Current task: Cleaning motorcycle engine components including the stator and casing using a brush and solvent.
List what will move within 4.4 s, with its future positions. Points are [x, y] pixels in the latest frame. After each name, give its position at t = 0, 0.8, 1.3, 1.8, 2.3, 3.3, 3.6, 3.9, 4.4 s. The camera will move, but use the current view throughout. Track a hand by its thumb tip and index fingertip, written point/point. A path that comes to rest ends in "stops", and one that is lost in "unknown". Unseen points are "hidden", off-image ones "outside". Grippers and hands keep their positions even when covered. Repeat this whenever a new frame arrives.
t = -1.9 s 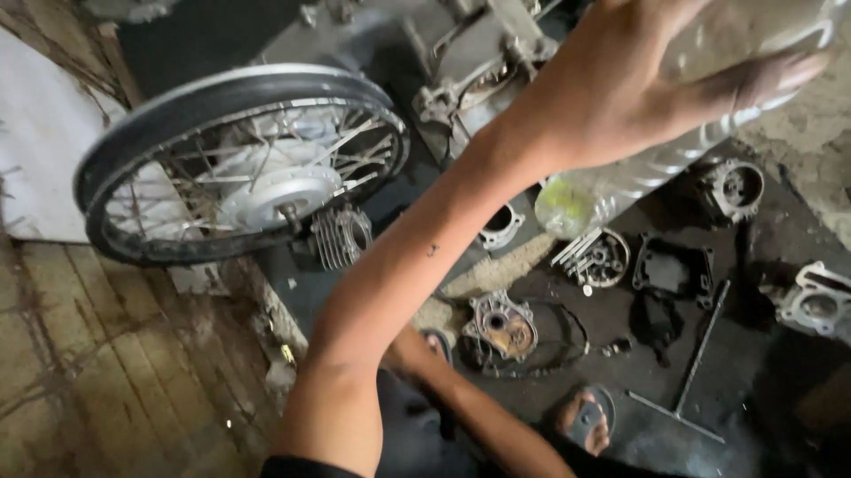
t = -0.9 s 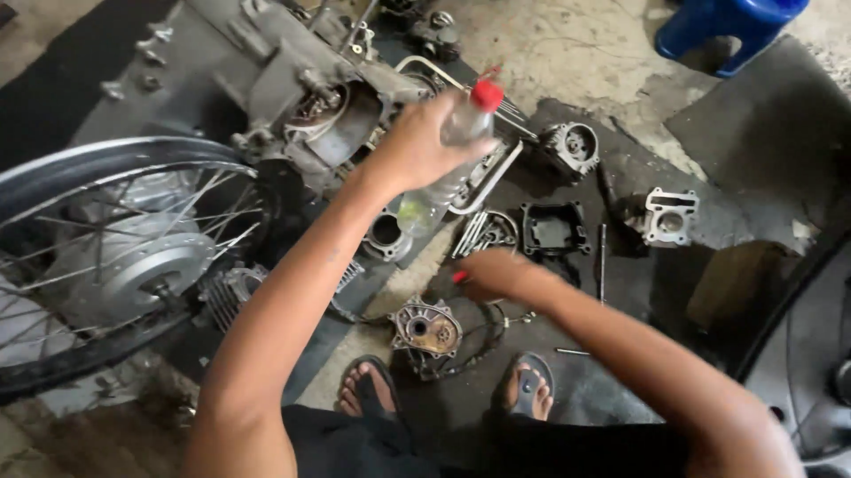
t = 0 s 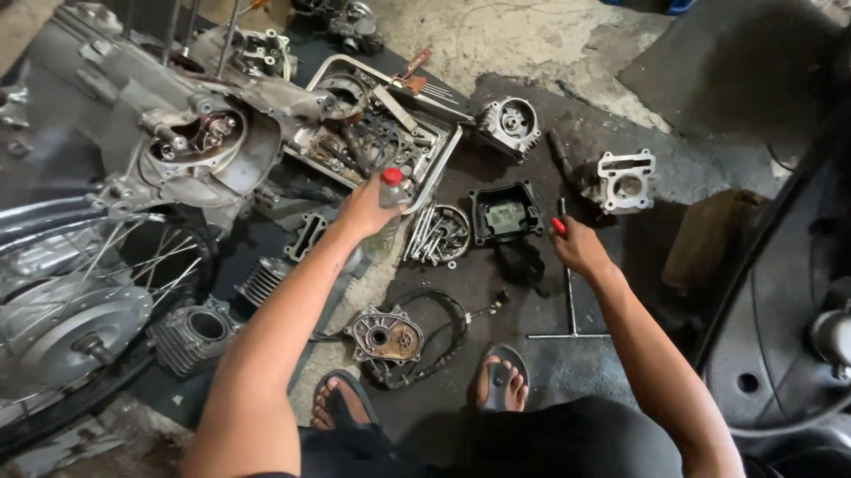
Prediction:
clear plastic bottle with red cap: [387, 212] [416, 208] hidden hidden hidden hidden hidden hidden hidden
paintbrush with red-tipped handle: [561, 236] [546, 232] [569, 206] [463, 246] [353, 281] [360, 289] [378, 277] [340, 309] [324, 339]
black square valve cover: [505, 214] [504, 212] [496, 182] [384, 224] [410, 214] [407, 221] [365, 244] [365, 237] [385, 218]
left hand: [409, 209]/[390, 179] [447, 205]/[418, 172] [414, 137]/[427, 140] [326, 218]/[360, 185] [358, 225]/[370, 191] [344, 240]/[364, 225] [294, 264]/[311, 192] [307, 250]/[333, 228] [320, 244]/[339, 232]
right hand: [551, 237]/[557, 229] [533, 221]/[542, 220] [548, 190]/[544, 176] [431, 246]/[424, 224] [360, 314]/[344, 280] [352, 335]/[340, 284] [375, 287]/[358, 263] [336, 336]/[329, 313] [322, 360]/[312, 324]

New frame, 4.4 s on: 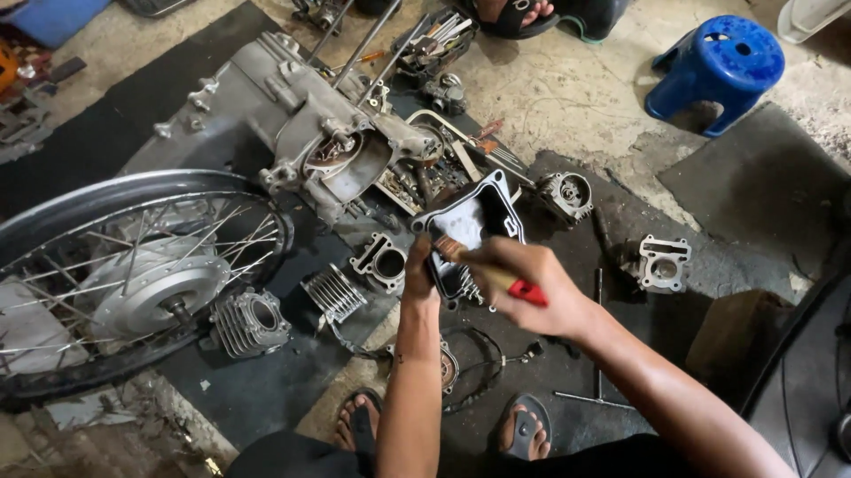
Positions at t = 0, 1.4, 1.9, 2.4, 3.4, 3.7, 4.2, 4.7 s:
paintbrush with red-tipped handle: [484, 270] [523, 232] [477, 271] [485, 268] [485, 259] [516, 249] [500, 276] [500, 262]
black square valve cover: [469, 235] [461, 230] [471, 231] [465, 231] [469, 228] [459, 224] [463, 222] [465, 216]
left hand: [423, 239]/[439, 234] [421, 226]/[432, 201] [406, 223]/[438, 220] [399, 234]/[430, 225] [412, 224]/[439, 225] [422, 234]/[439, 219] [474, 247]/[450, 186] [467, 260]/[450, 185]
right hand: [482, 283]/[474, 259] [516, 240]/[516, 220] [471, 286]/[463, 263] [480, 283]/[474, 278] [487, 274]/[475, 266] [513, 263]/[507, 253] [495, 286]/[505, 284] [490, 271]/[493, 269]

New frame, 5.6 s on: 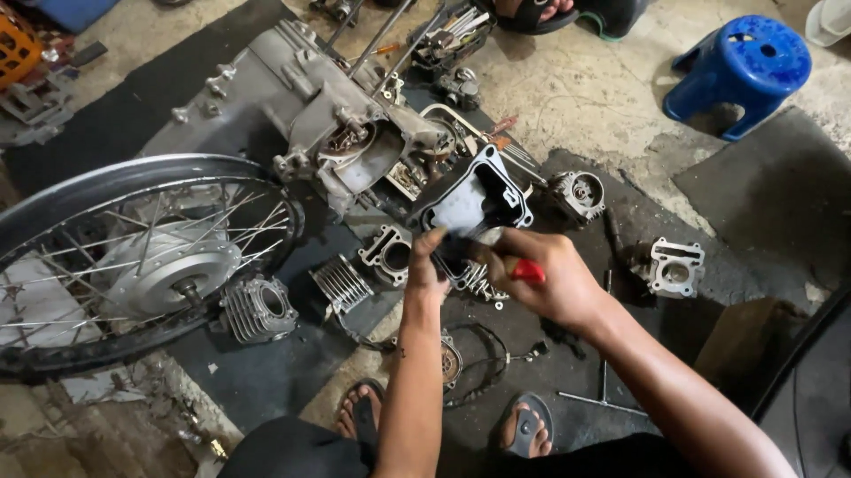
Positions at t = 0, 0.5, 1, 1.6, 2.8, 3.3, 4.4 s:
paintbrush with red-tipped handle: [492, 259] [511, 252] [513, 260] [520, 257] [504, 257] [542, 246] [508, 241]
black square valve cover: [471, 211] [470, 208] [466, 207] [445, 198] [459, 199] [454, 199] [468, 207]
left hand: [443, 233]/[444, 222] [458, 209]/[441, 174] [451, 215]/[433, 190] [404, 203]/[417, 195] [424, 213]/[435, 208] [422, 210]/[432, 208] [458, 208]/[443, 190]
right hand: [490, 266]/[494, 263] [499, 258]/[509, 263] [503, 261]/[515, 263] [501, 249]/[507, 254] [511, 255]/[509, 261] [532, 253]/[541, 270] [509, 255]/[509, 249]

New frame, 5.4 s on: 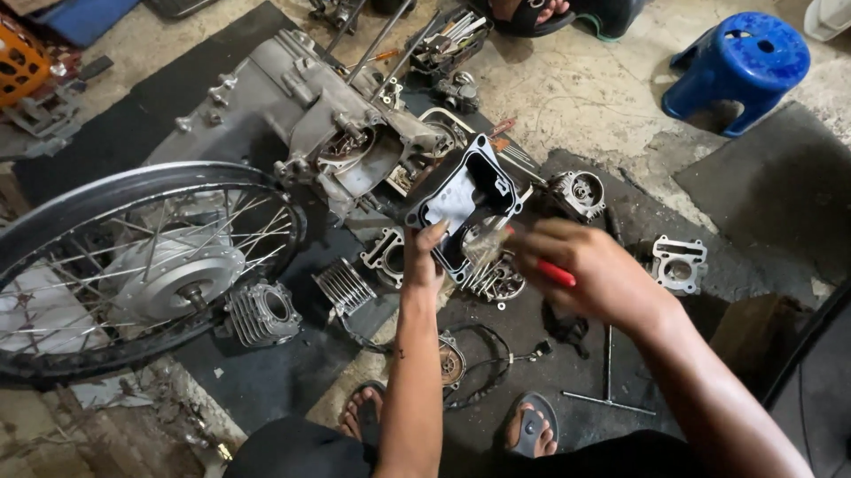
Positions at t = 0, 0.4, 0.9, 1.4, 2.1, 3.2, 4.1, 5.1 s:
paintbrush with red-tipped handle: [529, 258] [527, 229] [526, 246] [525, 221] [533, 244] [528, 242] [519, 234] [547, 213]
black square valve cover: [463, 204] [461, 203] [469, 204] [454, 197] [465, 207] [479, 220] [486, 228] [465, 215]
left hand: [451, 213]/[435, 177] [449, 207]/[427, 180] [457, 218]/[431, 172] [432, 211]/[433, 215] [437, 214]/[438, 208] [427, 208]/[447, 212] [439, 213]/[438, 210] [412, 220]/[419, 207]
right hand: [520, 268]/[510, 257] [519, 252]/[516, 234] [517, 258]/[515, 259] [524, 248]/[524, 247] [517, 240]/[526, 256] [524, 255]/[514, 242] [522, 239]/[512, 227] [541, 223]/[540, 209]

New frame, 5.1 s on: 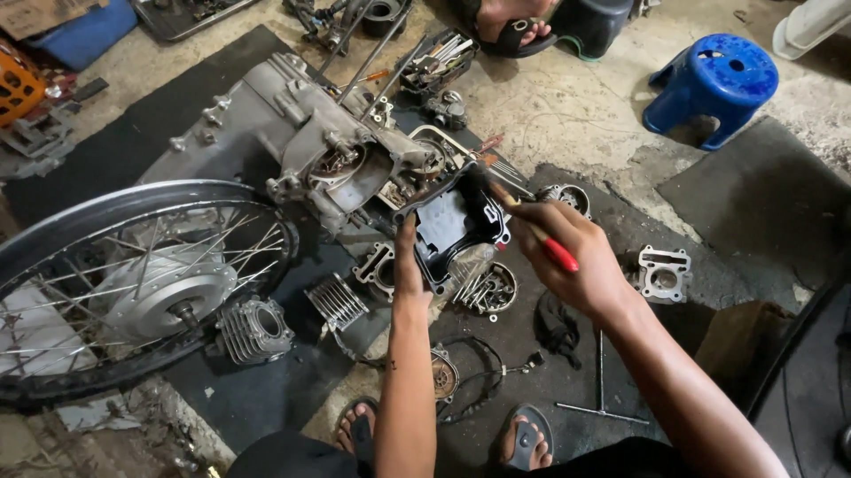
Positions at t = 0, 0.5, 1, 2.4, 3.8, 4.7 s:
paintbrush with red-tipped handle: [527, 222] [543, 223] [495, 243] [500, 261] [496, 294] [511, 240]
black square valve cover: [452, 227] [435, 214] [451, 224] [463, 225] [462, 225] [457, 219]
left hand: [400, 234]/[407, 221] [388, 222]/[392, 213] [397, 225]/[410, 216] [441, 226]/[437, 195] [426, 219]/[423, 197] [431, 222]/[425, 200]
right hand: [521, 231]/[519, 218] [535, 234]/[536, 230] [495, 258]/[484, 245] [500, 272]/[488, 268] [494, 307]/[481, 292] [510, 255]/[501, 241]

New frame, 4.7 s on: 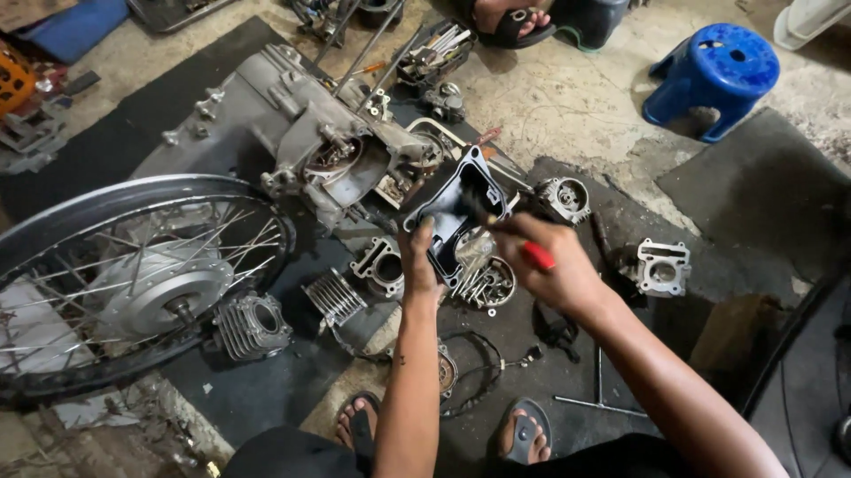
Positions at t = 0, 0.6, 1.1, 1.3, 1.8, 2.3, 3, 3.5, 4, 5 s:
paintbrush with red-tipped handle: [509, 235] [510, 228] [509, 242] [505, 240] [490, 242] [492, 249] [491, 257] [514, 248] [527, 263] [604, 306]
black square valve cover: [455, 214] [454, 216] [463, 221] [455, 220] [473, 227] [472, 224] [478, 225] [459, 220] [458, 213] [538, 249]
left hand: [428, 216]/[422, 194] [431, 219]/[419, 190] [433, 219]/[428, 202] [426, 212]/[431, 201] [446, 208]/[445, 193] [434, 199]/[449, 191] [422, 208]/[447, 204] [424, 200]/[432, 189] [420, 210]/[426, 203] [553, 247]/[521, 223]
right hand: [508, 250]/[499, 236] [507, 242]/[499, 228] [508, 244]/[505, 235] [500, 248]/[490, 232] [491, 261]/[487, 253] [490, 268]/[487, 260] [491, 268]/[475, 262] [511, 262]/[501, 255] [517, 272]/[523, 277] [581, 289]/[581, 297]

